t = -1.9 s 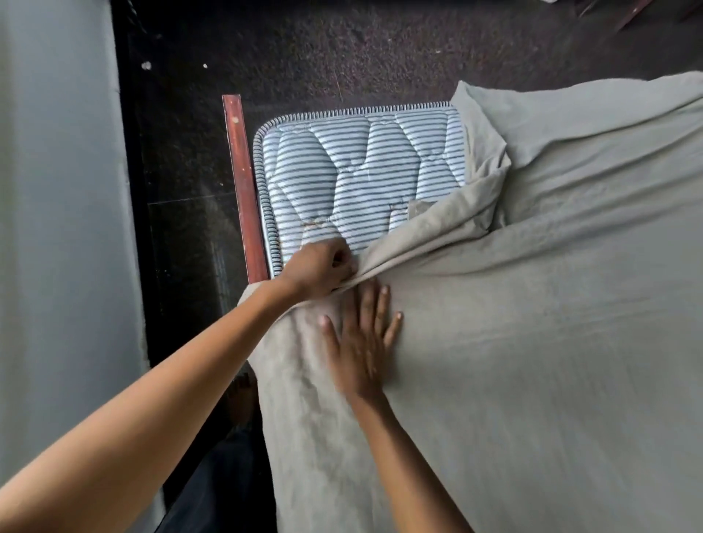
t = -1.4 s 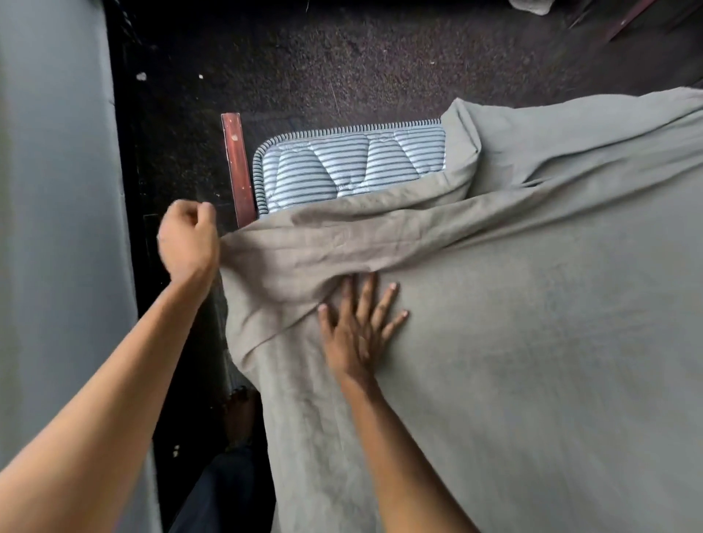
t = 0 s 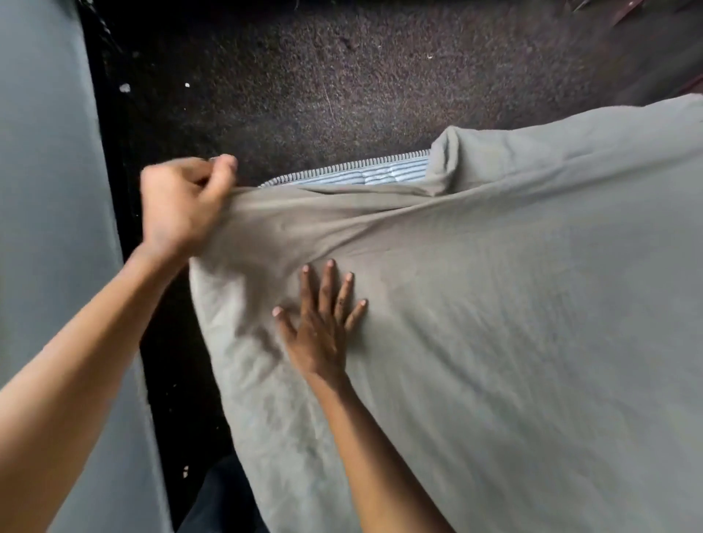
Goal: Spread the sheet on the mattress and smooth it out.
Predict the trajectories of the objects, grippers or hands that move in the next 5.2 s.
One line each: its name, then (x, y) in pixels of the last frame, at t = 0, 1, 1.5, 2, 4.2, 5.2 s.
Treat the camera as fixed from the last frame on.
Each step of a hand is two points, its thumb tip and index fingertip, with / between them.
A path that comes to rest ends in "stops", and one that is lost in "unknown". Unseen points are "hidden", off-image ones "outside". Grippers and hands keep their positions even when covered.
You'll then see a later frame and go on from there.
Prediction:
grey-beige bed sheet: (505, 335) (493, 290) (468, 234) (470, 271) (519, 280) (506, 335)
left hand: (223, 152)/(206, 200) (338, 225)/(327, 212) (195, 57)/(200, 62) (221, 154)/(230, 177) (387, 190)/(426, 174) (326, 380)/(346, 411)
right hand: (280, 311)/(307, 270) (347, 256)/(377, 251) (349, 245)/(385, 232) (320, 221)/(359, 205) (290, 149)/(325, 149) (321, 389)/(339, 433)

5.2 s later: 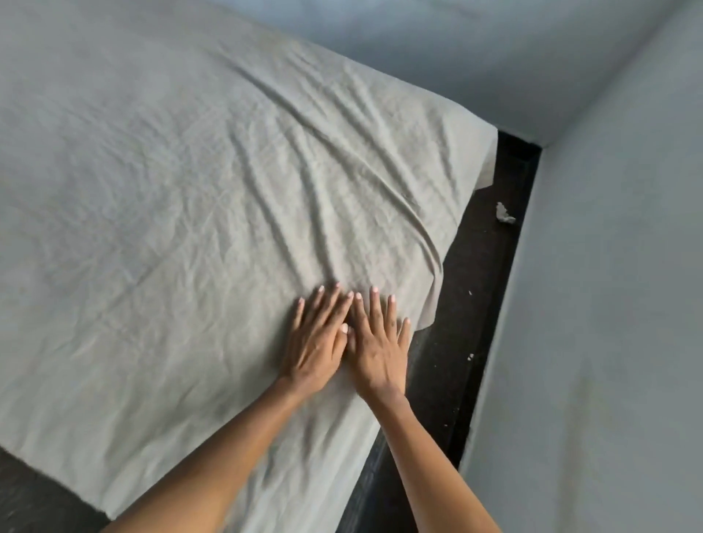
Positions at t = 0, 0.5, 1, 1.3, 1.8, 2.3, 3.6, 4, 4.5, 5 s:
grey-beige bed sheet: (192, 236) (192, 162) (287, 145) (304, 139) (291, 140) (285, 141) (55, 200) outside (13, 102) (13, 102)
left hand: (342, 328)/(347, 298) (376, 298)/(383, 276) (426, 232)/(428, 212) (432, 216)/(437, 201) (438, 209)/(443, 188) (439, 213)/(446, 186) (85, 355)/(103, 326) outside outside unknown
right hand: (350, 326)/(362, 290) (388, 282)/(410, 265) (437, 218)/(441, 207) (464, 197)/(462, 201) (491, 163)/(486, 167) (472, 135)/(482, 125) (57, 311)/(86, 280) outside outside unknown

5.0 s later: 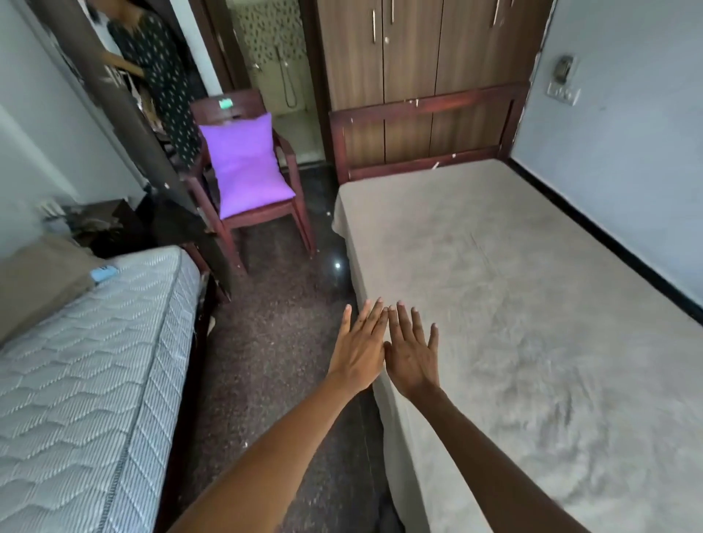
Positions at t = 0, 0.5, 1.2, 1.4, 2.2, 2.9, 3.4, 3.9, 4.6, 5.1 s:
left hand: (383, 340)/(385, 306) (328, 250)/(328, 241) (322, 180)/(325, 163) (327, 165)/(330, 152) (320, 152)/(324, 143) (339, 161)/(349, 154) (341, 166)/(352, 161) (357, 202)/(365, 201) (349, 203)/(357, 202) (343, 231)/(347, 221)
right hand: (386, 344)/(391, 311) (331, 246)/(335, 220) (325, 180)/(330, 165) (327, 167)/(333, 153) (318, 152)/(327, 143) (338, 159)/(351, 154) (341, 166)/(353, 161) (355, 202)/(366, 202) (354, 204)/(359, 207) (342, 233)/(345, 220)

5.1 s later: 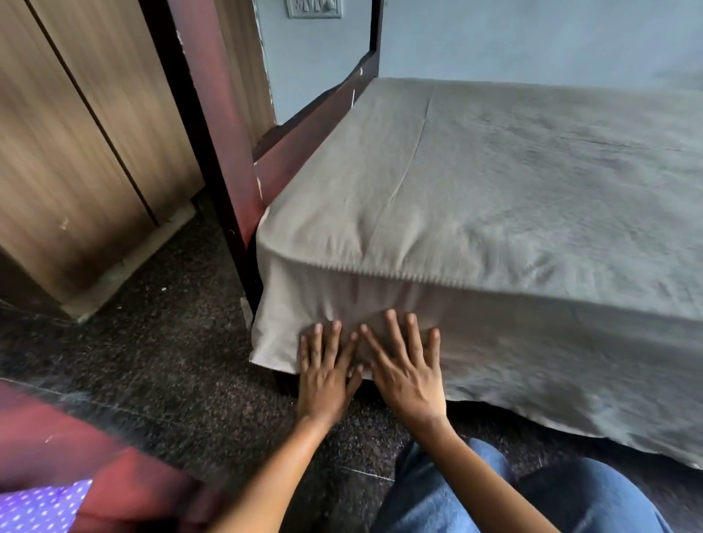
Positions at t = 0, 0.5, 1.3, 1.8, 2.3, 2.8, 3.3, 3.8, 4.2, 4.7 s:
grey-beige bed sheet: (505, 242) (495, 243) (513, 243) (525, 242) (546, 249) (539, 243) (520, 241) (510, 246) (511, 239) (514, 244)
left hand: (361, 359)/(349, 323) (301, 337)/(290, 336) (291, 387)/(295, 387) (310, 383)/(319, 372) (313, 383)/(318, 383) (319, 376)/(321, 372) (300, 371)/(304, 380) (351, 369)/(359, 360) (357, 375)/(363, 353) (344, 387)/(352, 363)
right hand: (375, 363)/(368, 320) (395, 384)/(366, 328) (385, 400)/(352, 359) (382, 401)/(372, 374) (494, 392)/(492, 391) (524, 415)/(532, 416) (501, 420)/(502, 428) (391, 411)/(393, 369) (385, 392)/(385, 377) (368, 407)/(374, 375)

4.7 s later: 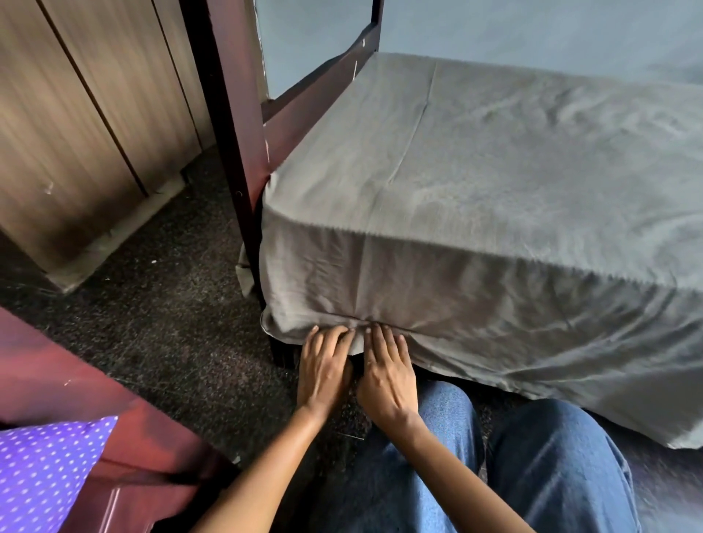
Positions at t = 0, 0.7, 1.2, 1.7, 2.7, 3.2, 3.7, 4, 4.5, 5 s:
grey-beige bed sheet: (505, 225) (492, 216) (479, 213) (493, 219) (467, 215) (463, 219) (454, 219) (453, 222) (452, 216) (485, 222)
left hand: (343, 354)/(350, 332) (347, 342)/(342, 321) (330, 331)/(340, 317) (328, 319)/(328, 311) (298, 337)/(300, 311) (298, 307)/(299, 296) (299, 313)/(300, 308) (291, 317)/(299, 306) (294, 316)/(292, 298) (309, 332)/(321, 325)
right hand: (367, 372)/(372, 344) (374, 365)/(379, 340) (369, 333)/(365, 319) (365, 347)/(372, 320) (307, 356)/(326, 328) (320, 329)/(323, 308) (318, 346)/(326, 308) (317, 342)/(324, 311) (319, 344)/(326, 311) (322, 339)/(327, 308)

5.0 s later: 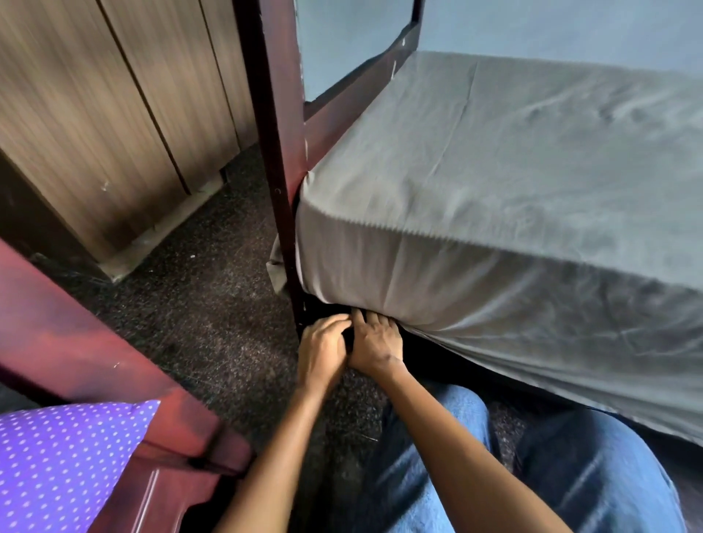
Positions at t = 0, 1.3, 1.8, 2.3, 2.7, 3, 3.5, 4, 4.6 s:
grey-beige bed sheet: (527, 225) (565, 223) (580, 226) (601, 227) (612, 224) (614, 224) (623, 226) (647, 236) (658, 238)
left hand: (338, 331)/(350, 325) (381, 337)/(376, 314) (441, 371)/(450, 339) (466, 356)/(459, 336) (474, 371)/(462, 344) (504, 373)/(503, 351) (520, 370)/(519, 353) (519, 385)/(517, 351) (582, 413)/(575, 384)
right hand: (350, 339)/(357, 308) (436, 384)/(450, 351) (452, 357)/(456, 341) (545, 417)/(532, 383) (525, 415)/(532, 381) (514, 407)/(533, 387) (565, 411)/(547, 364) (603, 427)/(608, 393) (604, 416)/(611, 386)

